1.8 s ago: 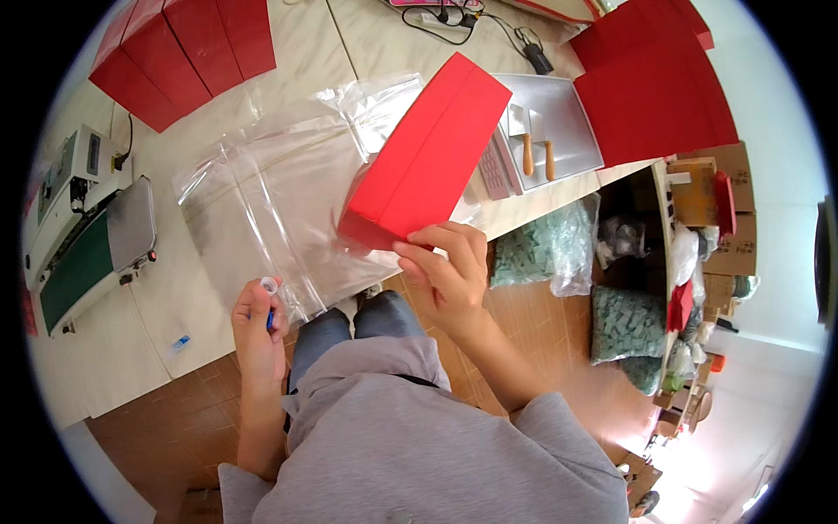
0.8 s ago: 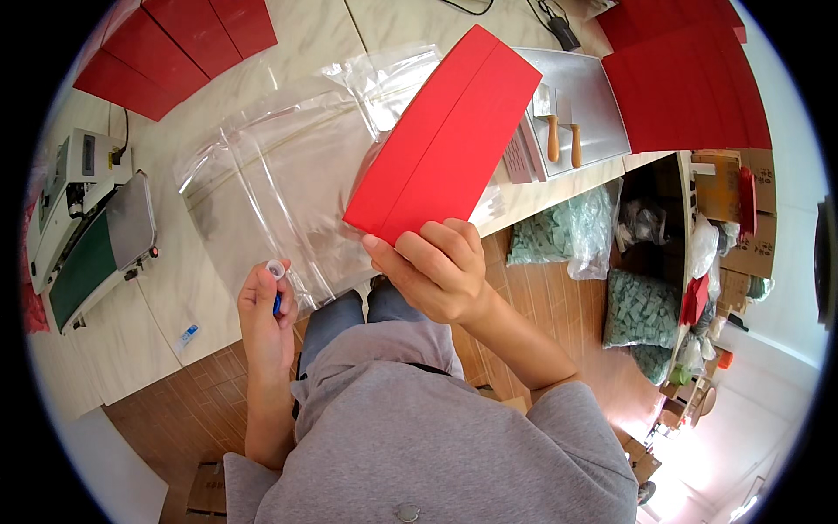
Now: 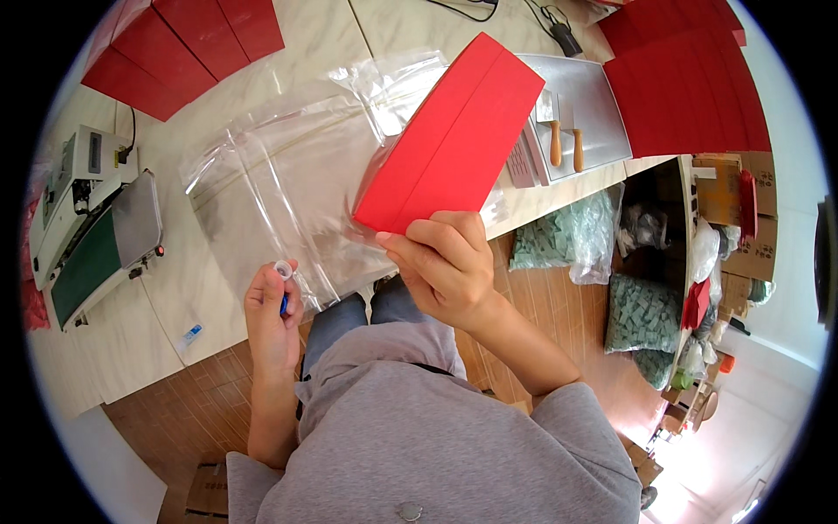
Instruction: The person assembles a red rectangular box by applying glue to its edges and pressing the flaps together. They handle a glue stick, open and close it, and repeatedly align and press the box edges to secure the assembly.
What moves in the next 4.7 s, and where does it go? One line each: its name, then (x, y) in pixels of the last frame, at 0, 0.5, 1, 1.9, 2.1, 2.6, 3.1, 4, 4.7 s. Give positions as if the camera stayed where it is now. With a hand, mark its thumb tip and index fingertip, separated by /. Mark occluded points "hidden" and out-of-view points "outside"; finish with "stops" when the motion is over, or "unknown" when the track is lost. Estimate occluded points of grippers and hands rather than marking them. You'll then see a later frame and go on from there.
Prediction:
red rectangular box: (449, 141) (442, 146) (431, 158) (435, 149) (435, 149) (435, 149) (435, 149) (425, 148) (427, 146)
blue bottle cap: (284, 303) (284, 311) (260, 316) (276, 338) (308, 336) (355, 346) (369, 341) (329, 265) (329, 278)
small white glue applicator tip: (283, 270) (282, 275) (279, 285) (271, 306) (303, 308) (360, 318) (386, 321) (444, 271) (445, 272)
left hand: (265, 267)/(291, 271) (266, 277)/(291, 272) (265, 288)/(292, 285) (253, 310)/(283, 300) (279, 313)/(316, 300) (339, 317)/(368, 315) (348, 311)/(385, 313) (362, 227)/(342, 209) (279, 250)/(313, 211)
right hand: (397, 253)/(388, 235) (414, 243)/(407, 229) (417, 232)/(405, 219) (405, 316)/(417, 312) (353, 335)/(349, 317) (365, 334)/(366, 306) (389, 332)/(395, 308) (425, 281)/(455, 249) (435, 277)/(455, 252)

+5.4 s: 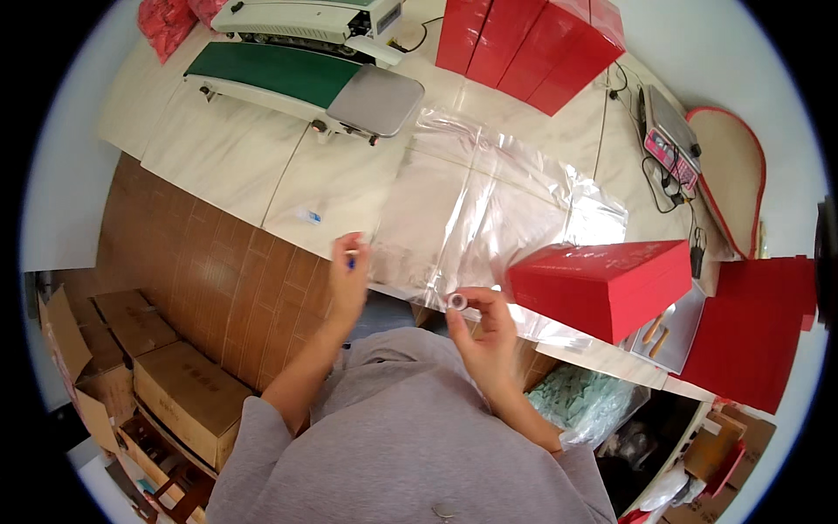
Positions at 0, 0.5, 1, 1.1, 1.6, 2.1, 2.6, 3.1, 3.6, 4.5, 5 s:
clear glue bottle with blue label: (309, 216) (312, 210) (407, 275) (420, 284) (458, 313) (494, 319) (500, 318) (493, 315) (482, 310) (481, 299) (482, 299)
blue bottle cap: (351, 262) (309, 224) (386, 274) (398, 282) hidden hidden hidden hidden hidden hidden hidden
small white glue applicator tip: (457, 301) (347, 271) (423, 292) (434, 300) (496, 321) (507, 318) (513, 323) (508, 319) (499, 315) (499, 304) (499, 305)
left hand: (366, 248)/(360, 237) (321, 216)/(317, 206) (406, 286)/(412, 272) (416, 295)/(425, 281) (463, 324)/(475, 308) (501, 327)/(508, 309) (509, 332)/(515, 312) (504, 328)/(508, 309) (496, 323)/(498, 305) (496, 313)/(497, 294) unknown
right hand: (448, 314)/(459, 296) (344, 285)/(355, 267) (416, 298)/(431, 288) (425, 306)/(440, 298) (487, 329)/(502, 313) (510, 330)/(531, 308) (588, 332)/(598, 307) (598, 328)/(606, 300) (624, 314)/(630, 295) (615, 305)/(626, 303) (615, 300)/(625, 301)

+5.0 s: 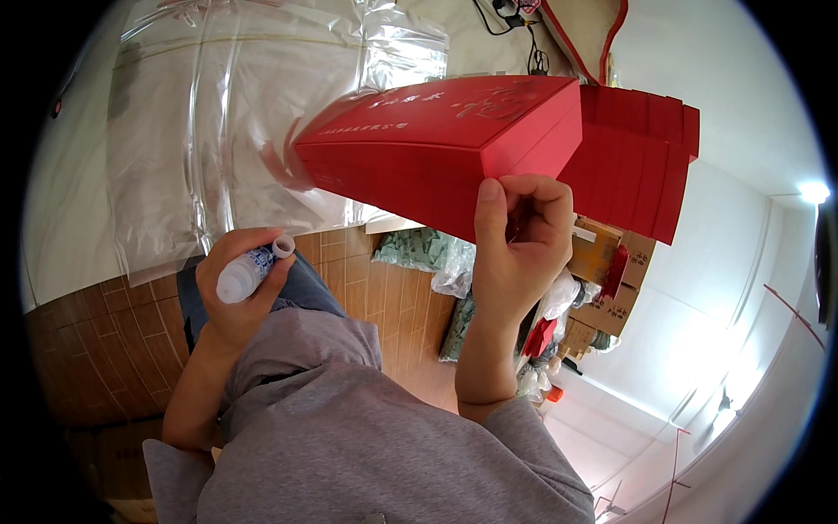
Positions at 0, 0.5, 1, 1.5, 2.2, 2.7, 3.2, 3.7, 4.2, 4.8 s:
red rectangular box: (448, 149) (448, 150) (449, 149) (449, 149) (449, 145) (449, 144) (450, 146) (481, 137) (481, 137) (478, 126)
clear glue bottle with blue label: (246, 273) (247, 271) (248, 270) (248, 269) (249, 268) (246, 268) (247, 271) (261, 290) (303, 293) (284, 283)
blue bottle cap: hidden hidden hidden hidden hidden hidden hidden (272, 308) (311, 314) (296, 304)
small white glue applicator tip: (283, 245) (284, 244) (285, 243) (284, 242) (284, 241) (281, 241) (281, 246) (304, 265) (346, 274) (330, 263)
right hand: (482, 187)/(503, 188) (476, 187)/(503, 186) (492, 179)/(511, 179) (496, 177)/(514, 182) (468, 184)/(499, 180) (479, 186)/(500, 175) (490, 185)/(506, 170) (422, 315)/(407, 300) (450, 240)/(486, 217) (451, 220)/(486, 187)

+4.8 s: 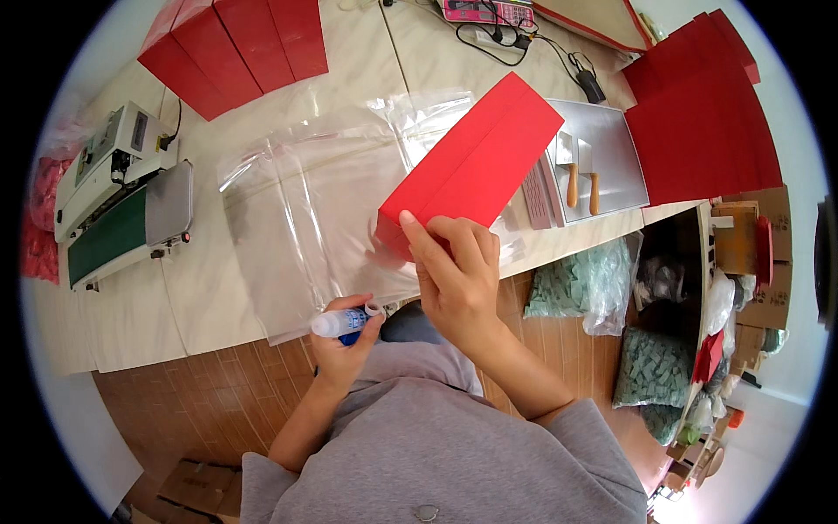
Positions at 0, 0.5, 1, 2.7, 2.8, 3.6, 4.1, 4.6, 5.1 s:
clear glue bottle with blue label: (339, 322) (340, 312) (374, 335) (335, 351) (329, 355) (319, 363) (324, 357) (331, 351) (328, 310)
blue bottle cap: (350, 337) (349, 331) hidden hidden hidden (303, 367) (306, 361) (314, 355) (321, 325)
small white glue applicator tip: (373, 308) (378, 300) (412, 318) (336, 355) (327, 359) (330, 370) (339, 361) (333, 332) (327, 305)
left hand: (379, 317)/(366, 298) (382, 312)/(371, 293) (409, 328)/(402, 305) (330, 363)/(337, 337) (325, 369)/(332, 342) (319, 380)/(329, 358) (320, 369)/(333, 350) (327, 363)/(340, 343) (344, 316)/(342, 303)
right hand: (421, 256)/(409, 223) (444, 307)/(438, 284) (413, 334)/(426, 311) (342, 360)/(347, 349) (331, 363)/(340, 354) (327, 376)/(336, 363) (335, 367)/(360, 364) (350, 366)/(367, 359) (358, 344)/(373, 336)

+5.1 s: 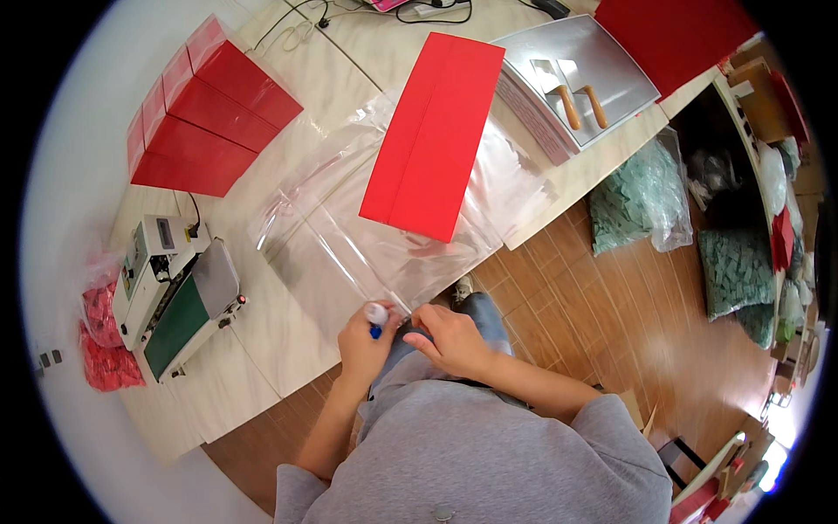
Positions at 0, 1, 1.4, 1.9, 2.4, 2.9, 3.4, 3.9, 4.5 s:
clear glue bottle with blue label: (377, 316) (374, 299) (400, 314) (411, 321) (409, 336) (384, 340) (393, 343) (405, 340) (419, 320)
blue bottle cap: (375, 331) (412, 304) (430, 293) (421, 307) (427, 335) (402, 341) (401, 352) (420, 346) (432, 315)
small white glue applicator tip: (375, 312) (350, 315) (410, 308) hidden hidden hidden hidden hidden hidden
left hand: (393, 317)/(388, 305) (378, 295)/(385, 279) (408, 317)/(397, 308) (414, 330)/(403, 315) (403, 342)/(398, 328) (385, 345)/(378, 336) (400, 350)/(397, 340) (408, 344)/(406, 334) (432, 320)/(425, 311)
right hand: (407, 338)/(421, 326) (414, 315)/(411, 287) (435, 305)/(428, 281) (432, 317)/(419, 296) (415, 328)/(428, 325) (399, 349)/(407, 334) (403, 364)/(404, 346) (416, 356)/(430, 346) (431, 327)/(438, 307)

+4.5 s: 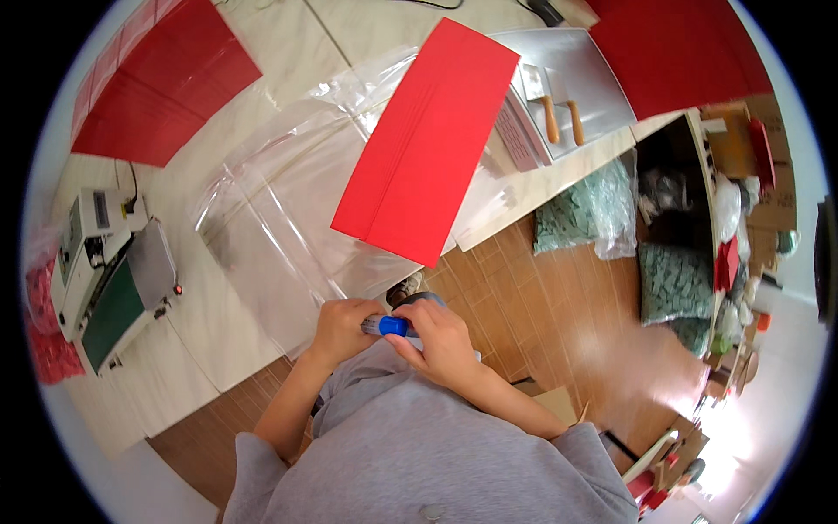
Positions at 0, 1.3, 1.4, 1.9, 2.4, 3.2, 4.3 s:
clear glue bottle with blue label: (373, 325) (317, 283) (318, 283) (320, 284) (318, 281) (313, 276) (292, 255)
blue bottle cap: (393, 326) (332, 283) (333, 284) (335, 284) (333, 280) (326, 275) (297, 250)
left hand: (387, 326)/(380, 316) (345, 275)/(328, 278) (345, 274)/(330, 278) (346, 274)/(331, 279) (346, 272)/(330, 275) (341, 267)/(327, 270) (342, 227)/(339, 218)
right hand: (392, 339)/(400, 319) (389, 257)/(373, 256) (389, 258)/(371, 255) (389, 275)/(370, 254) (395, 262)/(365, 255) (389, 259)/(368, 253) (415, 242)/(409, 208)

